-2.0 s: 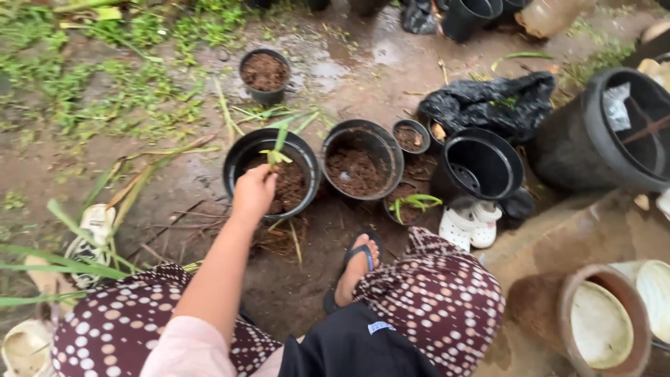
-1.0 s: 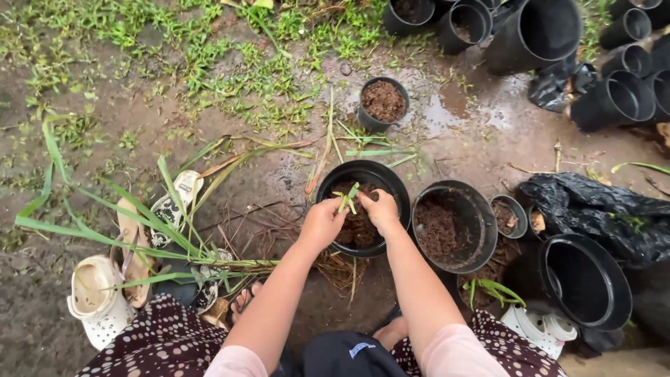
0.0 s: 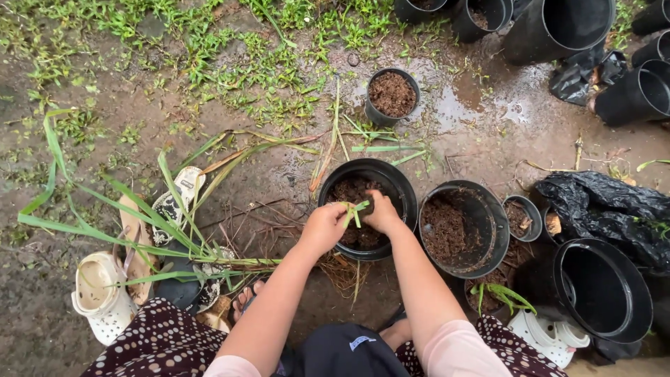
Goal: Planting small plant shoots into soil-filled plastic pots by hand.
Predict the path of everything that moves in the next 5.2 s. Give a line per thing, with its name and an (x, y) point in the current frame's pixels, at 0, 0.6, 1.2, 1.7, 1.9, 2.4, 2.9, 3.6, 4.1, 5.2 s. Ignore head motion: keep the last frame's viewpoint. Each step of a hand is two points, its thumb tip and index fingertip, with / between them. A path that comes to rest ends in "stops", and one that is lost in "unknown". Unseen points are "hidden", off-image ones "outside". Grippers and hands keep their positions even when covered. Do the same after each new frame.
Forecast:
green plant shoot: (353, 210) (352, 212) (351, 211) (356, 216) (348, 205) (334, 207) (335, 225) (331, 240) (328, 228) (339, 234)
left hand: (349, 215)/(351, 217) (346, 216)/(350, 217) (349, 216)/(347, 223) (354, 222)/(356, 225) (361, 217)/(363, 216) (352, 218)/(353, 215) (354, 222)/(357, 217) (359, 228)/(363, 221) (356, 225)/(361, 221) (360, 227)/(367, 222)
right hand: (364, 220)/(367, 194) (361, 215)/(373, 204) (363, 196)/(374, 206) (355, 204)/(371, 193) (354, 237)/(366, 202) (364, 228)/(366, 227) (371, 239)/(370, 236) (414, 243)/(433, 228) (418, 256)/(420, 236) (377, 215)/(376, 200)

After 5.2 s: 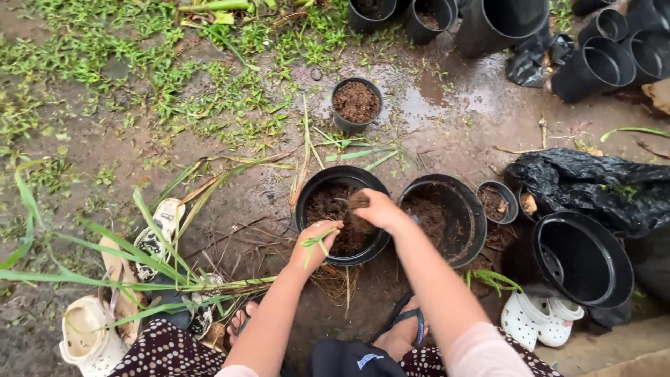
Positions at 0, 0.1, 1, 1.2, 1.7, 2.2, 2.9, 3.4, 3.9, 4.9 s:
green plant shoot: (317, 240) (312, 242) (297, 231) (293, 234) (291, 243) (290, 245) (297, 248) (297, 245) (300, 245) (319, 209)
right hand: (354, 216)/(352, 201) (343, 208)/(345, 195) (352, 239)/(346, 228) (382, 213)/(382, 214) (404, 243)/(416, 240) (399, 229)/(404, 217) (401, 230)/(419, 234) (395, 236)/(397, 228) (400, 231)/(397, 229) (354, 235)/(358, 218)

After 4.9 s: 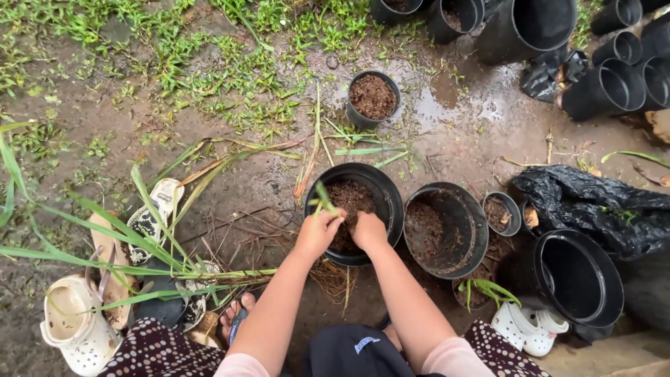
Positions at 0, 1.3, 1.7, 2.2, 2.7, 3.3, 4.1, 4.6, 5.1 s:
green plant shoot: (326, 202) (444, 197) (472, 181) (458, 185) (432, 190) (426, 201) (378, 203) (434, 196) (385, 206)
left hand: (342, 222)/(344, 218) (351, 226)/(350, 217) (352, 229)/(355, 225) (351, 227)/(353, 223) (351, 229)/(352, 226) (352, 226)/(351, 223) (354, 221)/(354, 216) (364, 225)/(364, 218) (346, 227)/(351, 206)
right hand: (354, 231)/(359, 214) (435, 223)/(442, 223) (413, 214)/(425, 212) (400, 228)/(409, 228) (397, 234)/(400, 231) (417, 230)/(415, 222) (363, 225)/(362, 221) (354, 229)/(353, 218) (356, 239)/(359, 211)

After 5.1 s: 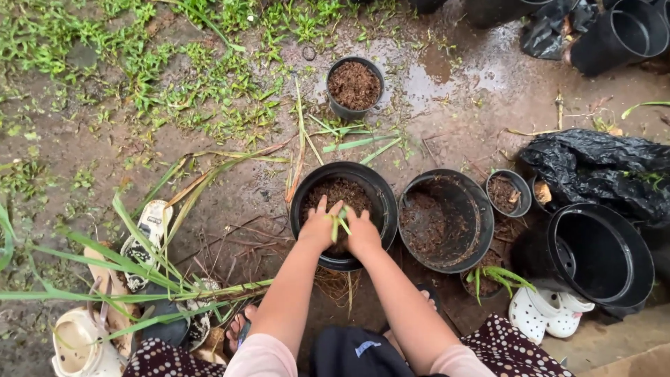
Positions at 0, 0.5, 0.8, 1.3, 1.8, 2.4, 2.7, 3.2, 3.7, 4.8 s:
green plant shoot: (338, 220) (351, 227) (351, 227) (351, 227) (351, 227) (351, 227) (285, 252) (300, 260) (310, 241) (310, 241)
black plastic pot with soil: (343, 215) (343, 215) (343, 215) (343, 215) (343, 215) (342, 220) (320, 217) (324, 222) (329, 219) (329, 219)
dirt-stained black plastic pot: (445, 221) (445, 221) (445, 221) (445, 221) (445, 221) (445, 221) (445, 221) (445, 221) (455, 223) (476, 271)
left hand: (336, 226)/(340, 203) (330, 239)/(329, 209) (329, 232)/(334, 226) (335, 235)/(330, 193) (324, 223)/(328, 201) (303, 244)/(292, 230) (309, 251)/(289, 247) (311, 252)/(291, 258) (401, 267)/(388, 258) (402, 291)/(395, 240)
right hand: (346, 238)/(347, 208) (354, 236)/(352, 213) (349, 226)/(348, 220) (341, 220)/(360, 199) (363, 230)/(363, 222) (368, 237)/(368, 230) (346, 242)/(350, 239) (346, 241)/(349, 236) (421, 255)/(420, 249) (417, 219)/(420, 204)

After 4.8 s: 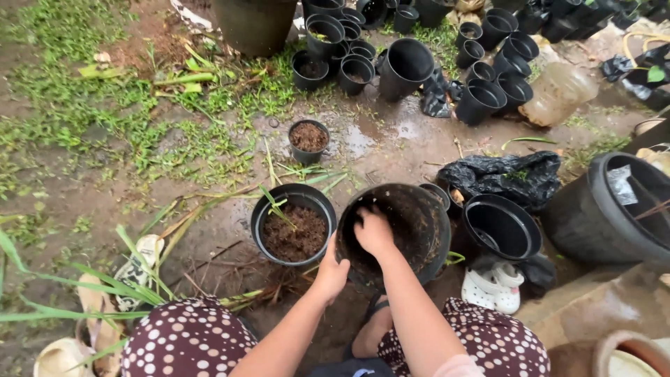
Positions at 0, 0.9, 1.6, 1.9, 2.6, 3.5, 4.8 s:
dirt-stained black plastic pot: (394, 235) (375, 231) (376, 225) (380, 224) (379, 239) (390, 241) (389, 240)
left hand: (344, 259)/(335, 226) (331, 262)/(324, 219) (331, 260)/(326, 218) (334, 253)/(326, 212) (348, 265)/(334, 246) (345, 265)/(336, 233) (341, 262)/(336, 226)
right hand: (358, 225)/(358, 215) (346, 239)/(357, 227) (343, 240)/(349, 224) (343, 226)/(347, 219) (309, 206)/(306, 203) (360, 247)/(360, 232) (375, 215)/(391, 202)

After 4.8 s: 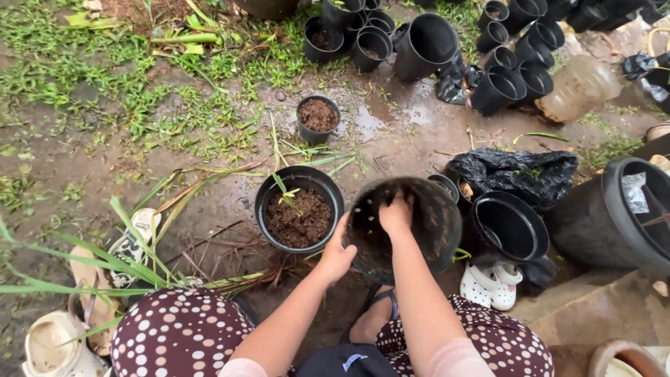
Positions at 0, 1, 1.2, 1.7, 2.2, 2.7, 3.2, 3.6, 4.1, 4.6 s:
dirt-stained black plastic pot: (403, 229) (396, 222) (405, 228) (403, 222) (401, 219) (389, 215) (381, 230) (386, 229) (395, 211) (394, 167)
left hand: (352, 247)/(348, 211) (350, 242)/(341, 206) (354, 245)/(350, 208) (352, 248)/(353, 203) (347, 245)/(348, 202) (355, 243)/(339, 210) (356, 252)/(340, 230) (358, 252)/(338, 231) (366, 234)/(340, 215) (363, 248)/(362, 238)
right hand: (383, 202)/(399, 190) (367, 211)/(364, 203) (366, 211)/(372, 196) (368, 228)/(385, 216) (360, 223)/(365, 208) (355, 215)/(353, 207) (322, 193)/(321, 191) (332, 204)/(331, 194) (427, 221)/(427, 222) (400, 201)/(397, 199)

